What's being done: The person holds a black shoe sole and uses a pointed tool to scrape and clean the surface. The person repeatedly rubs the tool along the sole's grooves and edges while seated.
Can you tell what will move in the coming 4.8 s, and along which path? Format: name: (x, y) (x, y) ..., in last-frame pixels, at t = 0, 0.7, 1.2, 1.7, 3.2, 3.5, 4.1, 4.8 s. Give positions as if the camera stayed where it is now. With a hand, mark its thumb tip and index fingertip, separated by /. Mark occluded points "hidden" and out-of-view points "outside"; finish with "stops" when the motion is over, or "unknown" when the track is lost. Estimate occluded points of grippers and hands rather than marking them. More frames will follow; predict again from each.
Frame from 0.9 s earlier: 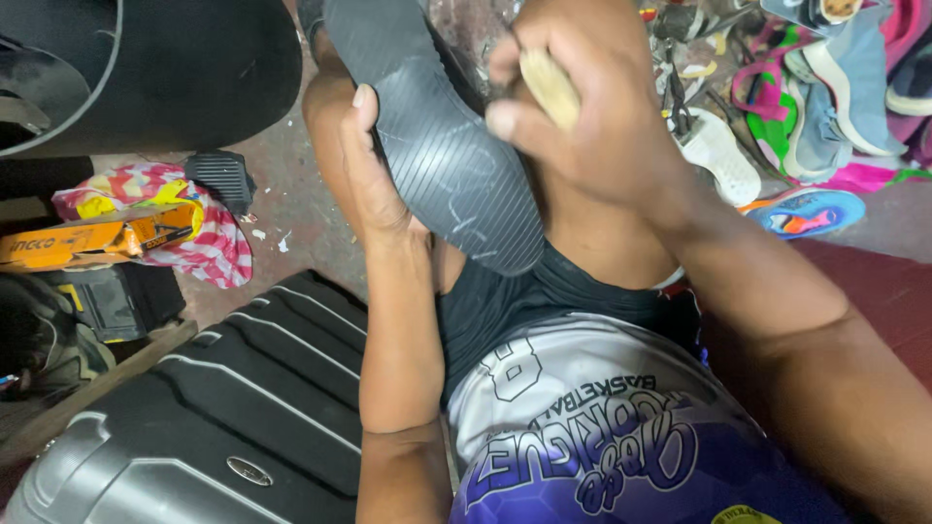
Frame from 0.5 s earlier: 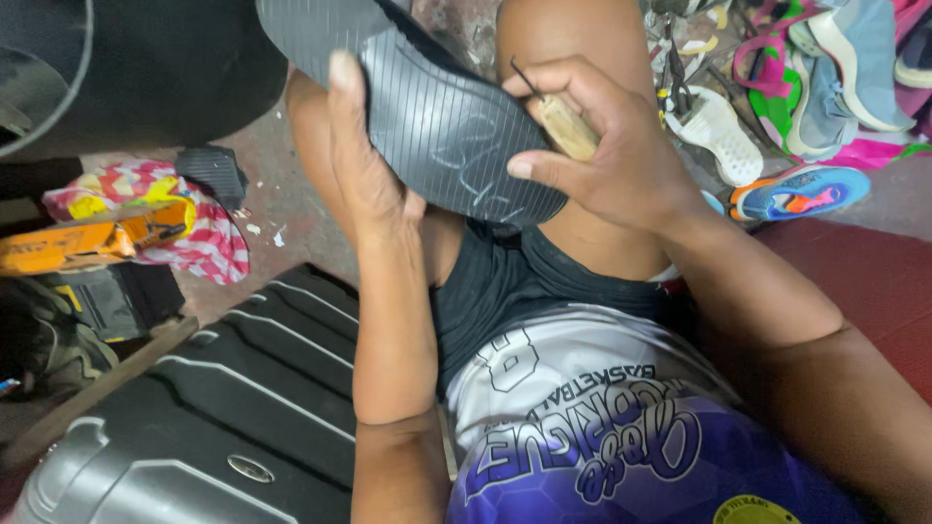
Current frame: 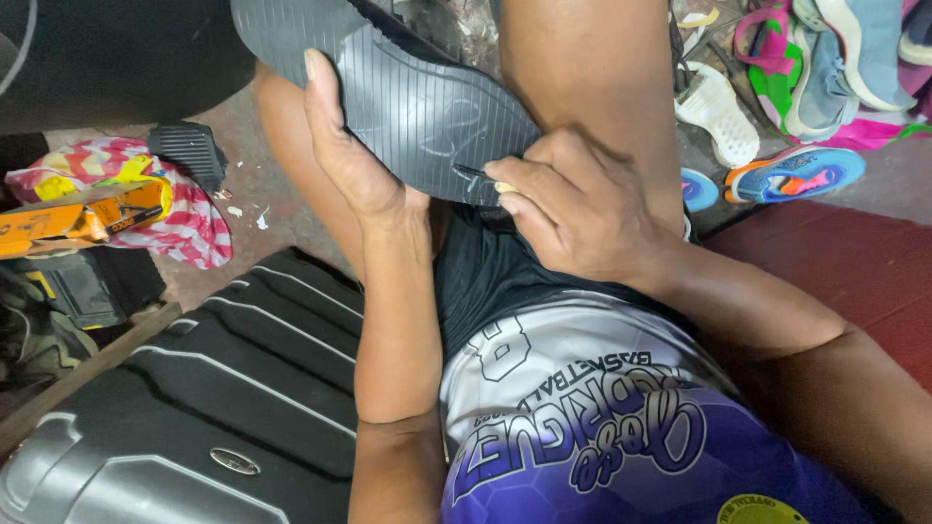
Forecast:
black shoe with grooved sole: (400, 99) (415, 94) (421, 93) (415, 92) (494, 170) (479, 165) (424, 176) (392, 202)
pointed tool with wooden handle: (502, 186) (494, 190) (476, 189) (473, 181) outside (606, 173) (577, 174) (448, 178)
left hand: (302, 58)/(320, 5) (317, 60)/(333, 10) (335, 83)/(337, 43) (335, 83)/(342, 36) (502, 171)/(471, 128) (475, 146)/(437, 106) (418, 167)/(386, 141) (375, 204)/(374, 191)
right hand: (507, 192)/(494, 163) (500, 209)/(484, 182) (485, 204)/(469, 182) (480, 208)/(466, 177) (486, 6)/outside (599, 169)/(589, 123) (578, 191)/(566, 144) (473, 212)/(446, 167)

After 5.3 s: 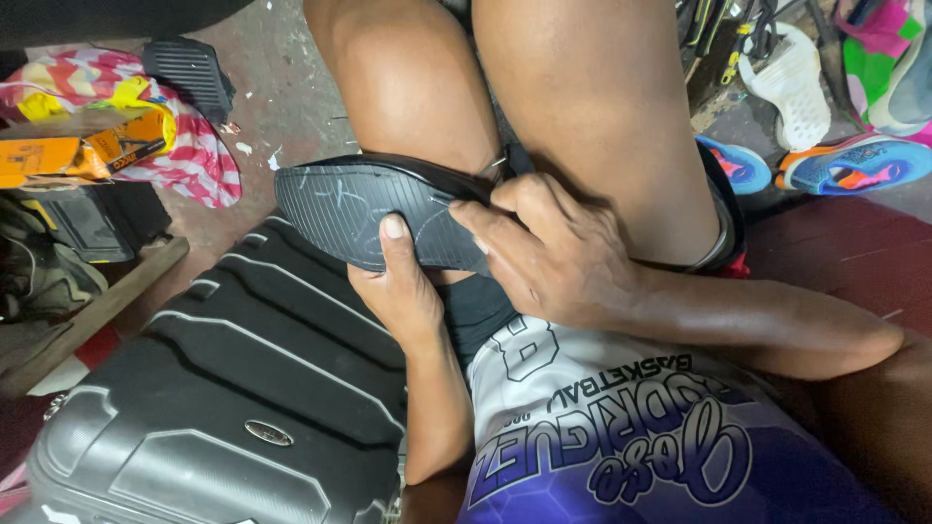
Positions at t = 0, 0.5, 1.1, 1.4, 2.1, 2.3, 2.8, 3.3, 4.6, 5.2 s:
pointed tool with wooden handle: (460, 211) (455, 196) (455, 192) (459, 199) (450, 189) (444, 185) (444, 192) (438, 184) (449, 193) (424, 176)
left hand: (390, 215)/(390, 200) (399, 213)/(391, 196) (418, 204)/(396, 193) (415, 208)/(390, 192) (427, 206)/(401, 191) (425, 206)/(400, 190) (422, 206)/(396, 191) (422, 205)/(401, 187) (437, 213)/(366, 191) (431, 212)/(401, 190)
right hand: (491, 245)/(461, 201) (485, 239)/(451, 193) (478, 224)/(447, 183) (497, 230)/(456, 192) (477, 216)/(448, 186) (468, 210)/(441, 177) (478, 225)/(443, 184) (461, 221)/(433, 177) (476, 229)/(445, 188) (453, 207)/(422, 167)

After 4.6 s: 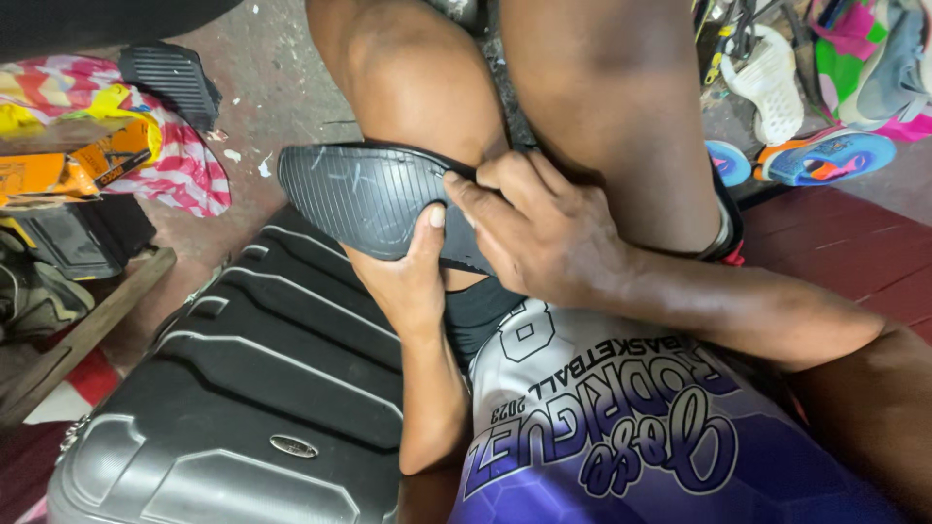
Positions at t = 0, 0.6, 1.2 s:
pointed tool with wooden handle: (454, 185) (429, 168) (432, 175)
left hand: (437, 208)/(362, 186) (430, 207)/(398, 185) (418, 208)/(381, 182)
right hand: (481, 221)/(452, 179) (457, 200)/(427, 158) (460, 205)/(430, 171)

